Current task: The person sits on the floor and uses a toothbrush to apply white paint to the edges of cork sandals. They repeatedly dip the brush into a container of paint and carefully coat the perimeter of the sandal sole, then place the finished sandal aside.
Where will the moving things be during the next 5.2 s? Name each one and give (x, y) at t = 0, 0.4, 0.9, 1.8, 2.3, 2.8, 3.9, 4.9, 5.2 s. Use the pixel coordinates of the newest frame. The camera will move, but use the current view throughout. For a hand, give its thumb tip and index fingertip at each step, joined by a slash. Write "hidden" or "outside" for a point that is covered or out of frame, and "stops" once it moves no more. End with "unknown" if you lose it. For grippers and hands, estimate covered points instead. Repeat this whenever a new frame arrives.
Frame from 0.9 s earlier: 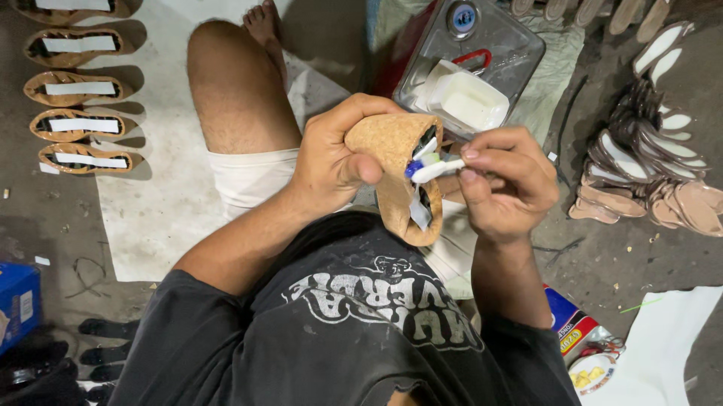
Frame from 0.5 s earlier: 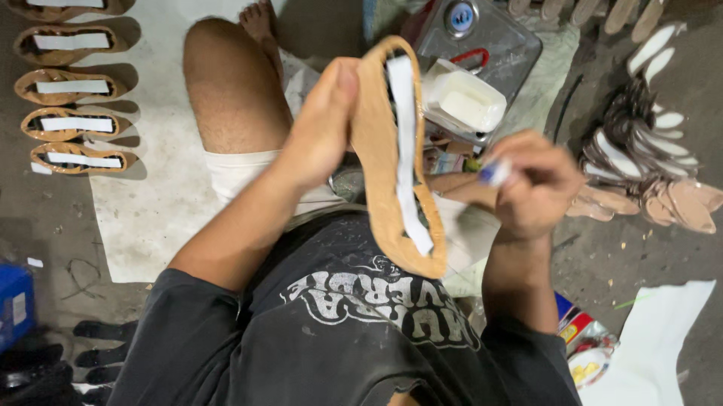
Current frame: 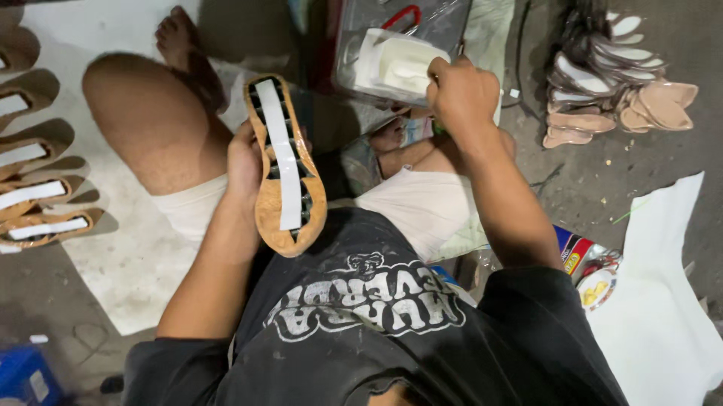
cork wedge sandal sole with white strip: (285, 165) (308, 149) (339, 178) (328, 176) (325, 158) (338, 185) (345, 179) (309, 135) (330, 134)
white and blue toothbrush: (434, 80) (447, 109) (408, 94) (462, 151) (369, 233) (419, 105) (416, 125) (441, 83) (446, 121)
left hand: (261, 119)/(296, 126) (283, 120)/(298, 94) (317, 144)/(306, 87) (325, 154)/(307, 79) (295, 119)/(285, 61) (313, 151)/(309, 89) (315, 150)/(303, 82) (276, 137)/(302, 110) (292, 144)/(303, 104)
right hand: (433, 79)/(435, 70) (453, 119)/(454, 109) (414, 108)/(418, 96) (425, 120)/(408, 93) (372, 196)/(346, 147) (436, 116)/(439, 103) (425, 134)/(430, 126) (443, 89)/(443, 81) (455, 133)/(454, 123)

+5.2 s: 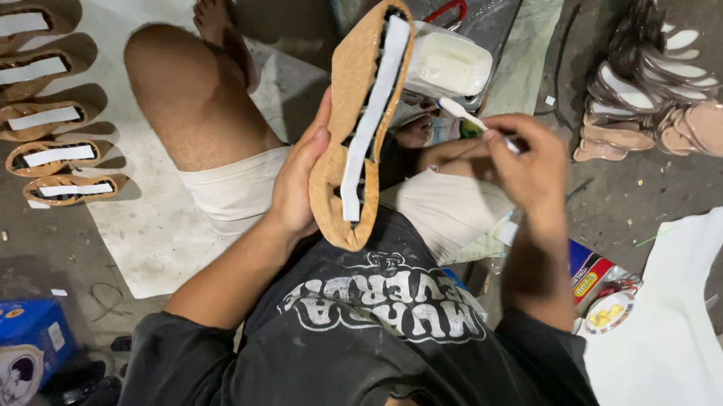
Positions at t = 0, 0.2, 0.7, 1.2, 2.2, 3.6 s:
cork wedge sandal sole with white strip: (361, 126) (379, 134) (389, 145) (385, 136) (363, 135) (387, 120)
white and blue toothbrush: (479, 124) (442, 150) (430, 148) (408, 178) (392, 206) (399, 167)
left hand: (322, 133)/(336, 93) (338, 144)/(351, 94) (344, 156)/(354, 102) (342, 157)/(342, 96) (319, 138)/(317, 85) (332, 140)/(354, 90)
right hand: (487, 138)/(487, 127) (449, 158)/(452, 147) (436, 155)/(444, 145) (414, 180)/(420, 174) (409, 201)/(410, 192) (408, 177)/(410, 168)

